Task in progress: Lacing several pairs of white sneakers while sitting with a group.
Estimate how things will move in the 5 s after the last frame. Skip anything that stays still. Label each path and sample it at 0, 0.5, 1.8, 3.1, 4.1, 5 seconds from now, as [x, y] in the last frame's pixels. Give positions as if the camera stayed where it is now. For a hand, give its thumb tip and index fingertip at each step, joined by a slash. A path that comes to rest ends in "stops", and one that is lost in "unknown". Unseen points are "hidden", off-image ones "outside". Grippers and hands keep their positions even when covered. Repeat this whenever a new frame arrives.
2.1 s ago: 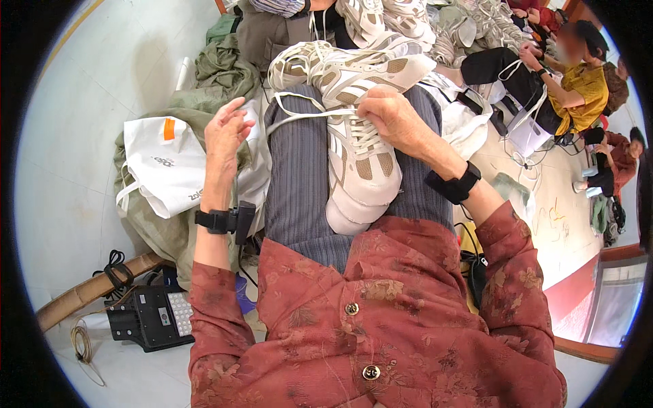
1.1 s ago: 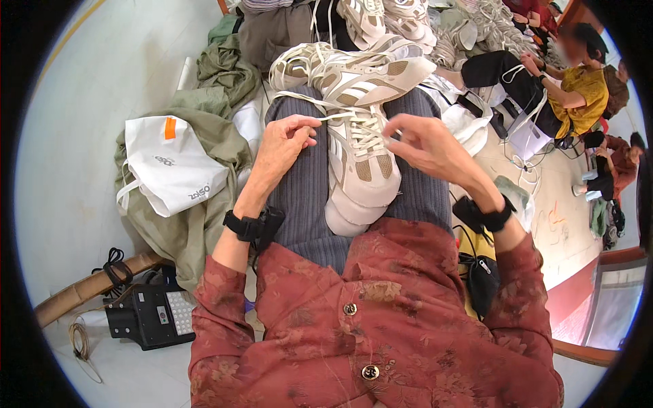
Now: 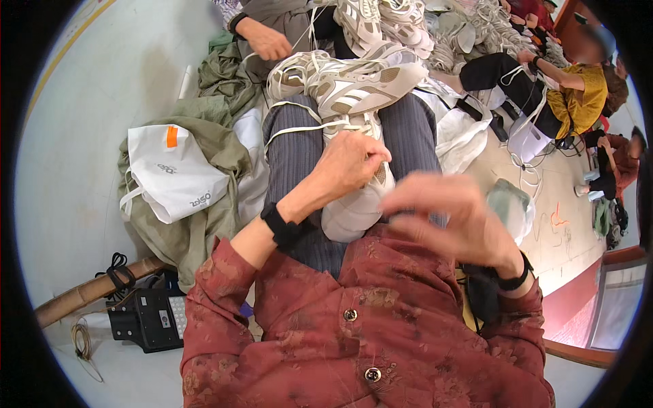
white flat shoelace: [375, 171] [380, 185] [337, 182] [265, 145] [300, 125] [332, 148]
white and beige sneaker: [355, 178] [356, 170] [360, 200] [360, 200] [346, 182] [357, 178]
left hand: [381, 156]/[385, 155] [423, 239]/[440, 236] [336, 177]/[348, 170] [142, 107]/[149, 95] [252, 137]/[259, 133] [307, 167]/[315, 170]
right hand: [403, 217]/[394, 206] [370, 126]/[365, 123] [324, 165]/[316, 162] [344, 159]/[338, 150] [353, 139]/[349, 133] [362, 160]/[355, 156]

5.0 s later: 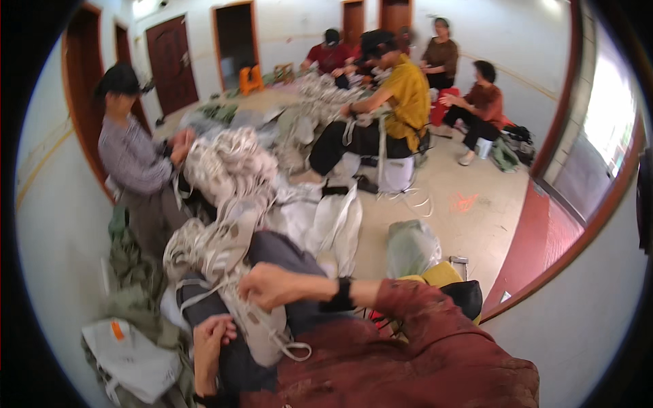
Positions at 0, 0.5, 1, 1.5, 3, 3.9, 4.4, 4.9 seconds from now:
white flat shoelace: [230, 301] [261, 318] [269, 337] [271, 338] [204, 264] [242, 278] [242, 279] [235, 232]
white and beige sneaker: [257, 324] [257, 324] [257, 324] [257, 324] [257, 324] [252, 315] stops
left hand: [223, 321]/[231, 320] [229, 310]/[238, 308] [267, 297]/[268, 305] [262, 307]/[268, 318] [155, 222]/[157, 200] [220, 285]/[232, 267] [225, 283]/[232, 265] [219, 285]/[224, 278]
right hand: [255, 298]/[249, 297] [306, 351]/[294, 351] [303, 398]/[299, 392] [276, 272]/[270, 271] [241, 252]/[237, 247] [246, 269]/[241, 269] [245, 271]/[240, 272] [226, 202]/[216, 199]

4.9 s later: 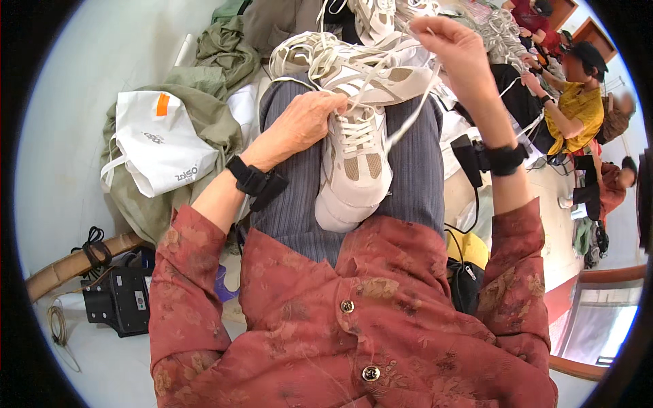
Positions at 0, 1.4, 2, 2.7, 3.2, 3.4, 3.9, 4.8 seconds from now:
white flat shoelace: [408, 71] [346, 115] [342, 117] [313, 218] [308, 110] [311, 96] [308, 116] [314, 128]
white and beige sneaker: [354, 163] [341, 177] [342, 175] [366, 168] [360, 168] [358, 168] [354, 166] [362, 161]
left hand: [330, 110]/[342, 107] [311, 115]/[327, 111] [315, 117]/[331, 111] [362, 134]/[360, 154] [319, 96]/[325, 111] [284, 84]/[294, 96] [271, 114]/[280, 123] [284, 132]/[292, 129]
right hand: [425, 37]/[415, 26] [335, 137]/[330, 133] [334, 135]/[327, 134] [287, 388]/[283, 381] [380, 142]/[374, 133] [384, 138]/[374, 130] [374, 134]/[370, 126] [387, 138]/[380, 133]

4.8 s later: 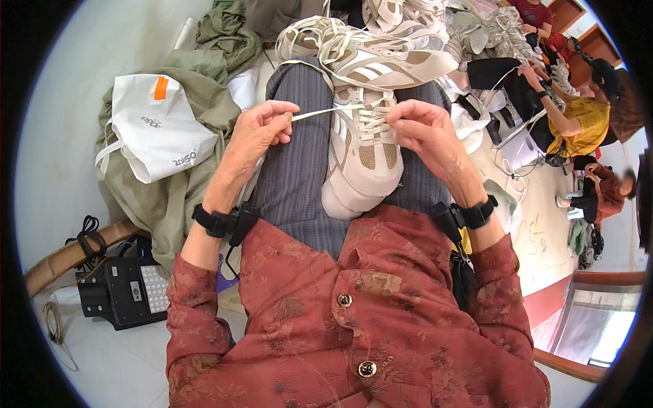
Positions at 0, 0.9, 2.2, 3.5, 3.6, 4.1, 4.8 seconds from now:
white flat shoelace: [321, 112] [445, 154] [437, 155] [362, 124] [361, 125] [363, 131] [388, 112]
left hand: [290, 115]/[297, 112] [386, 125]/[391, 117] [498, 211]/[486, 208] [336, 111]/[344, 108] [333, 108]/[337, 107] [335, 119]/[332, 119] [365, 106]/[363, 109]
right hand: [397, 126]/[390, 120] [521, 254]/[521, 248] [455, 151]/[448, 148] [379, 163]/[375, 156] [377, 166]/[373, 159] [375, 167]/[367, 161] [406, 165]/[402, 163]

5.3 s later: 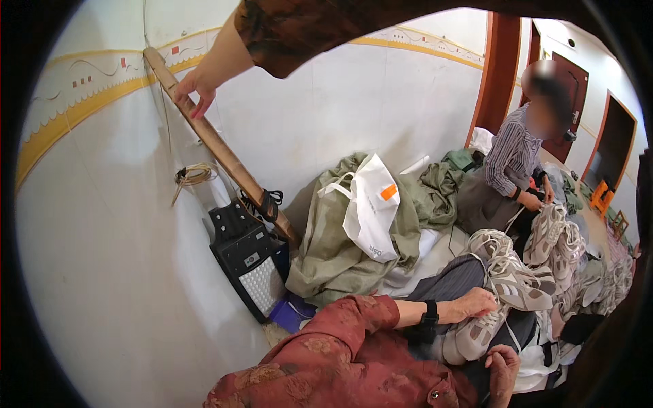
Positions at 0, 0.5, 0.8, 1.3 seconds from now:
left hand: [494, 307]/[488, 311] [499, 319]/[489, 323] [496, 327]/[487, 332] [487, 339]/[480, 336]
right hand: [495, 353]/[494, 350] [501, 353]/[500, 349] [501, 351]/[500, 347] [492, 332]/[493, 320]

